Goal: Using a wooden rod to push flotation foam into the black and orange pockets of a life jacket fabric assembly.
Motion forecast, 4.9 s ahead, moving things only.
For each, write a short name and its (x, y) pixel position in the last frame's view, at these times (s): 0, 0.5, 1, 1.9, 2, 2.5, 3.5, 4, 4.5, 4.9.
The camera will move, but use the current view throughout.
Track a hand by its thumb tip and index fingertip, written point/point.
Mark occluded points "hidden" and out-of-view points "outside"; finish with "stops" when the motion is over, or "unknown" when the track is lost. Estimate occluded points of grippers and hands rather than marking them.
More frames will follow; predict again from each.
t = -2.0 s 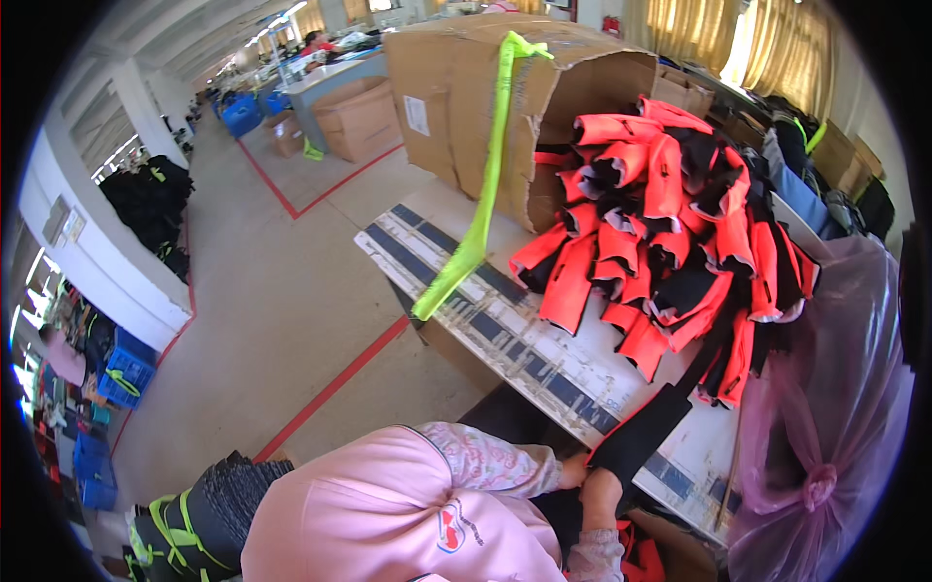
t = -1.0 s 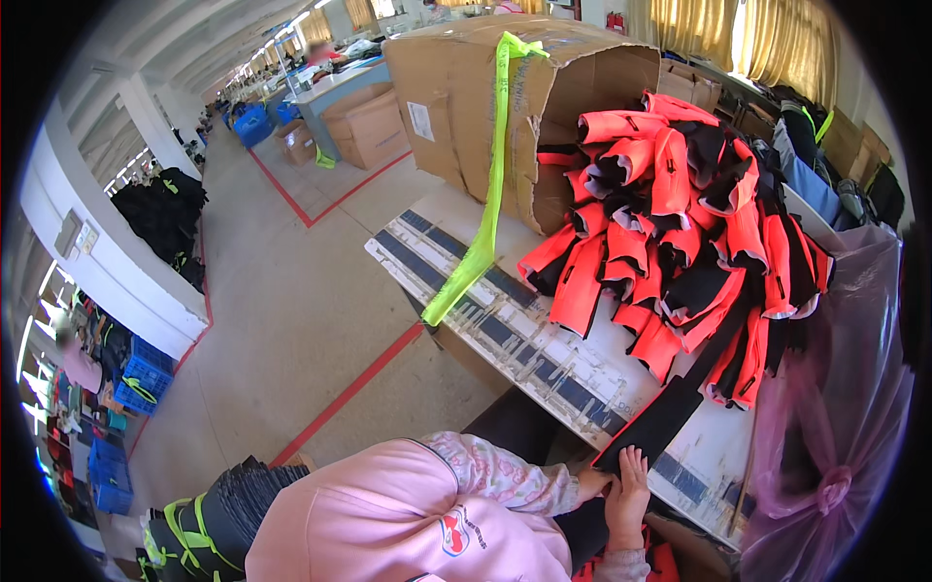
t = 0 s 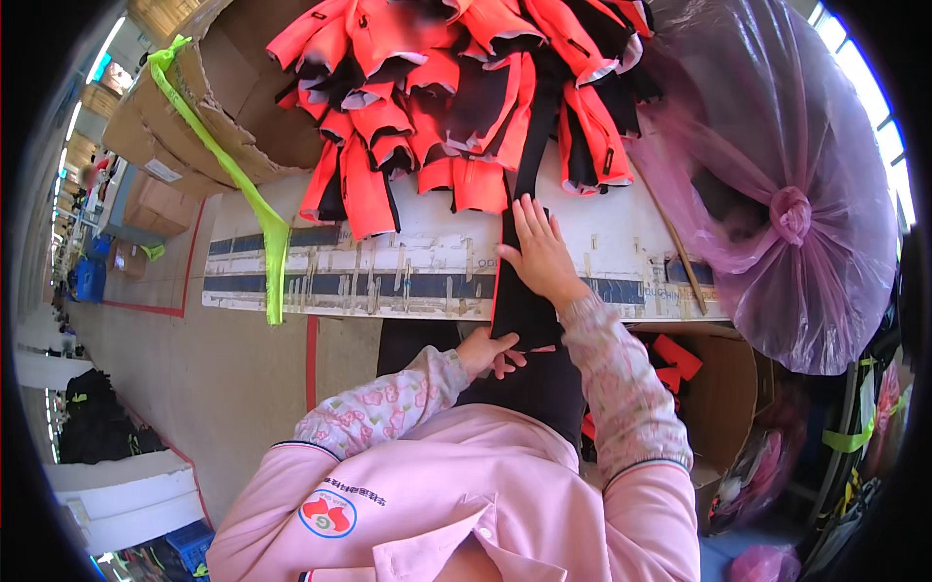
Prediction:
black and orange fabric pocket with strap: (524, 284) (549, 308) (686, 433) hidden hidden hidden hidden hidden hidden hidden
black and orange fabric pocket with strap: (593, 141) (593, 141) (593, 141) (551, 252) (544, 268) (520, 256) (513, 266) (510, 267) (517, 265) (538, 281)
left hand: (516, 337)/(520, 341) (532, 389)/(537, 386) (525, 337)/(534, 333) (516, 322)/(528, 300) (530, 358)/(534, 317) (489, 315)/(481, 314) (498, 310)/(514, 316) (504, 313)/(523, 321) (518, 315)/(532, 316) (523, 331)/(535, 325)
right hand: (503, 249)/(522, 205) (557, 308)/(572, 274) (710, 412)/(719, 393) (559, 303)/(564, 285) (546, 324)/(552, 308) (552, 322)/(565, 299) (544, 332)/(544, 301) (542, 335)/(538, 303) (535, 319)/(542, 276) (509, 273)/(538, 225)

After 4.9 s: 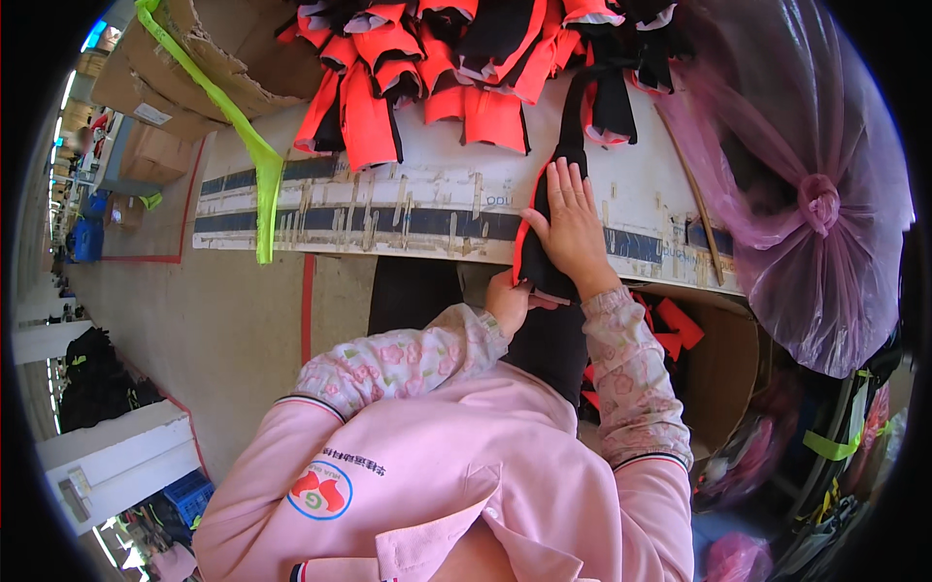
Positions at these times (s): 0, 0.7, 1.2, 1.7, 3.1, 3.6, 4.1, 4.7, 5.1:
wooden rod: (696, 204) (696, 204) (696, 188) (589, 361) (574, 331) (547, 307) (552, 309) (578, 318) (584, 315)
left hand: (532, 277)/(544, 271) (535, 269)/(554, 272) (545, 270)/(566, 278) (550, 269)/(567, 273) (560, 303)/(569, 301) (556, 301)/(565, 293) (549, 291)/(559, 298) (556, 285)/(567, 285) (547, 279)/(560, 292)
right hand: (522, 213)/(557, 164) (527, 212)/(555, 167) (712, 252)/(715, 244) (633, 433)/(626, 429) (581, 373)/(575, 383) (564, 316)/(552, 331) (558, 319)/(553, 332) (573, 328)/(559, 339) (573, 330)/(564, 341)

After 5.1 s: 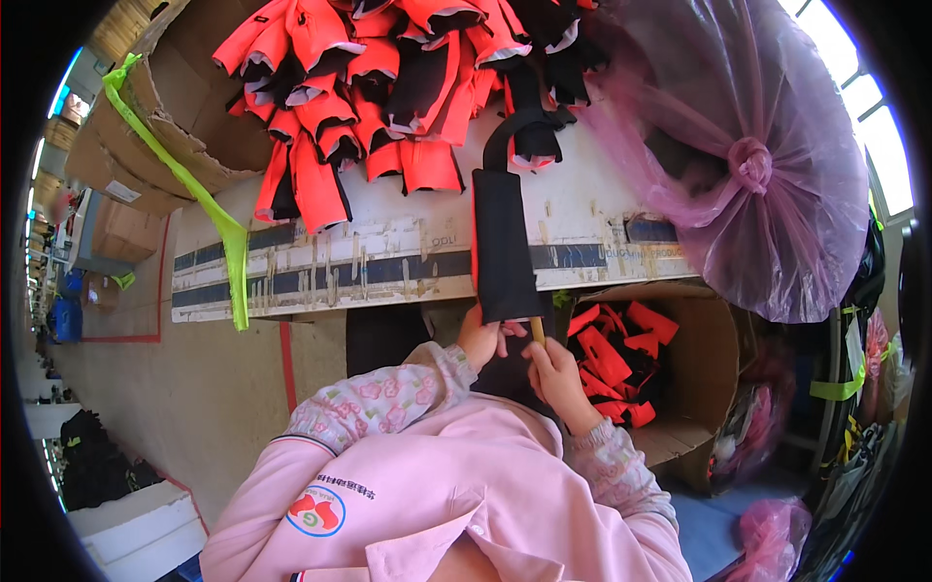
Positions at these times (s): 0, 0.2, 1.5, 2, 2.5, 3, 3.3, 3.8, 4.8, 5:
black and orange fabric pocket with strap: (502, 244) (476, 204) (488, 228) (507, 228) (496, 227) (510, 222) (497, 210) (523, 211) (514, 239) (514, 240)
wooden rod: (536, 329) (545, 325) (615, 176) (617, 206) stops
dark gray foam strip: hidden hidden hidden hidden hidden (650, 189) (554, 321) (522, 295) hidden hidden
left hand: (502, 305)/(517, 315) (477, 268)/(492, 278) (491, 287)/(507, 300) (507, 285)/(520, 299) (499, 282)/(515, 294) (515, 269)/(538, 278) (511, 258)/(526, 270) (537, 271)/(546, 268) (523, 312)/(531, 322) (533, 314)/(539, 321)
right hand: (535, 347)/(529, 360) (577, 380)/(579, 376) (612, 203)/(613, 188) (683, 161)/(705, 157) (674, 156)/(672, 161) (715, 230)/(718, 209) (642, 372)/(639, 352) (549, 313)/(534, 281) (510, 339)/(519, 343) (515, 334)/(524, 335)

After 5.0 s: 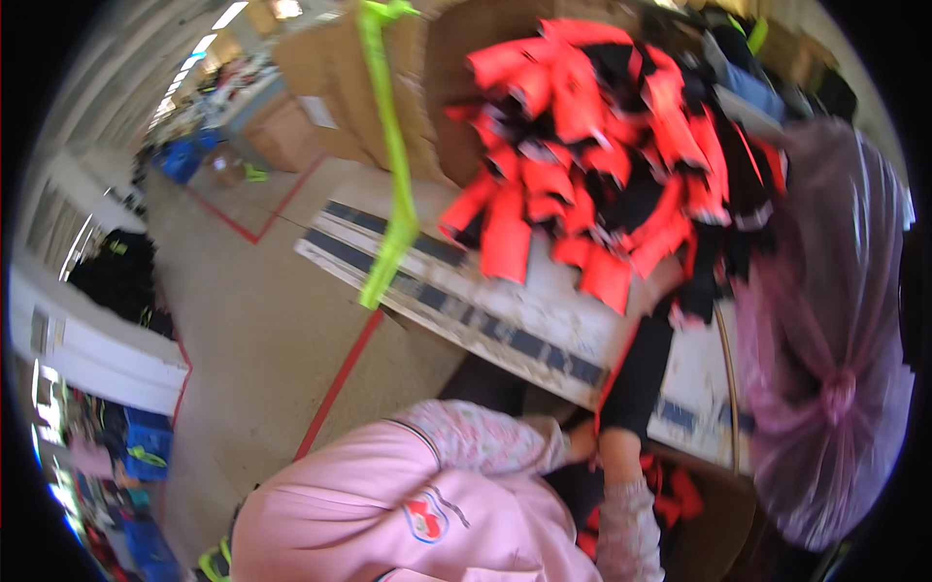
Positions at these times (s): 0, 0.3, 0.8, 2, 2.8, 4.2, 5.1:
black and orange fabric pocket with strap: (636, 374) (639, 374) (643, 376) (637, 365) (639, 368) (678, 459) hidden
left hand: (615, 441)/(616, 450) (612, 440)/(620, 441) (612, 429)/(621, 426) (613, 421)/(616, 422) (610, 401)/(609, 423) (591, 486)/(602, 484) (655, 357)/(646, 355)
right hand: (591, 449)/(597, 453) (605, 438)/(609, 441) (601, 426)/(606, 421) (619, 423)/(621, 400) (588, 434)/(614, 407) (683, 489)/(700, 462) (671, 427)/(709, 400)

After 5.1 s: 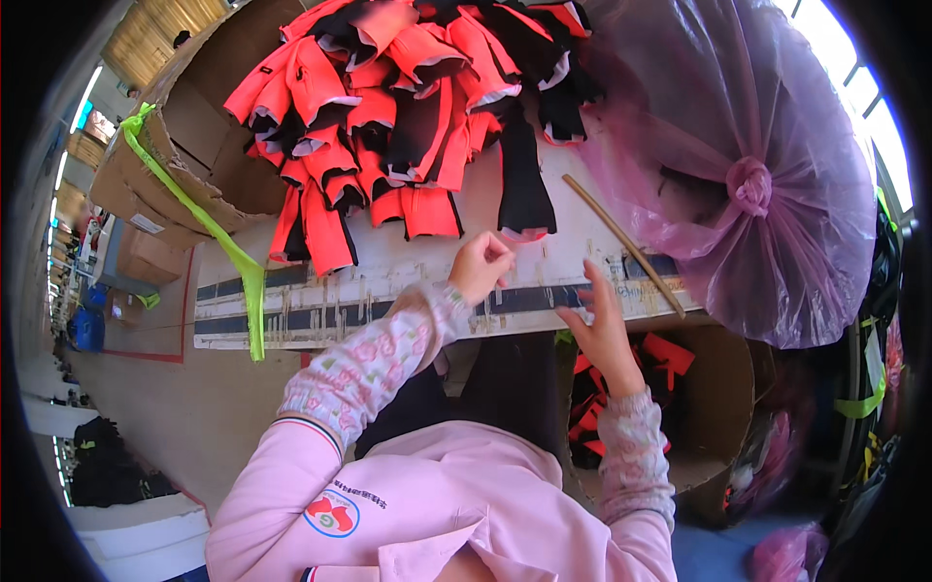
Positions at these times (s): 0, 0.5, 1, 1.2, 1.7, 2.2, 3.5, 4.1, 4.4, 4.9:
black and orange fabric pocket with strap: (524, 189) (500, 188) (496, 279) (490, 285) (488, 294) stops
wooden rod: (625, 244) (625, 244) (625, 244) (625, 244) (625, 244) (625, 244) (606, 229) (578, 388) (553, 418) (496, 371)
left hand: (514, 258)/(505, 261) (495, 233)/(486, 228) (484, 336)/(493, 339) (487, 328)/(507, 341) (491, 351)/(502, 353) (501, 334)/(515, 335) (501, 338)/(520, 343) (508, 340)/(523, 342) (515, 345)/(527, 349) (519, 361)/(525, 356)
right hand: (568, 314)/(591, 267) (541, 233)/(539, 212) (536, 337)/(535, 312) (528, 340)/(527, 314) (519, 351)/(520, 299) (531, 344)/(522, 292) (649, 280)/(650, 258) (633, 438)/(626, 447) (594, 465)/(587, 480) (517, 377)/(512, 396)

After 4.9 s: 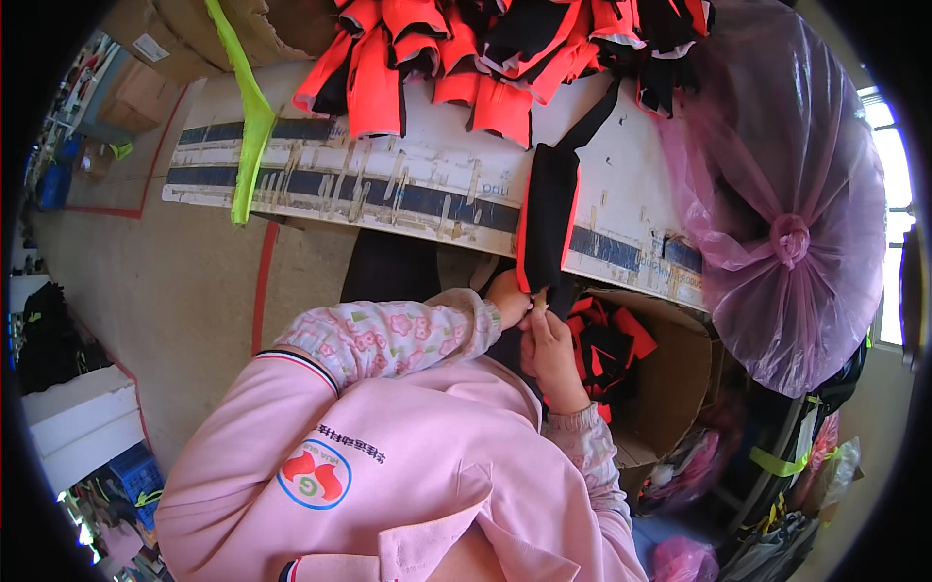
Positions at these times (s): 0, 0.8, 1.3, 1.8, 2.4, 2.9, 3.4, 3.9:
black and orange fabric pocket with strap: (548, 218) (540, 214) (558, 223) (563, 222) (563, 173) stops
wooden rod: (540, 301) (534, 299) (562, 334) (556, 303) (655, 240) (657, 203) stops
dark gray foam strip: hidden hidden hidden hidden hidden hidden (732, 234) (759, 238)
left hand: (534, 294)/(541, 291) (538, 279)/(543, 280) (541, 281)/(551, 292) (544, 285)/(550, 292) (548, 224)/(552, 238) (541, 228)/(544, 239) (547, 222)/(554, 234) (545, 222)/(556, 236)
right hand: (539, 312)/(528, 329) (532, 308)/(522, 328) (552, 387)/(537, 400) (552, 311)/(535, 323) (654, 314)/(661, 309) (733, 201)/(732, 195) (744, 314)/(738, 314) (751, 264)/(757, 276)

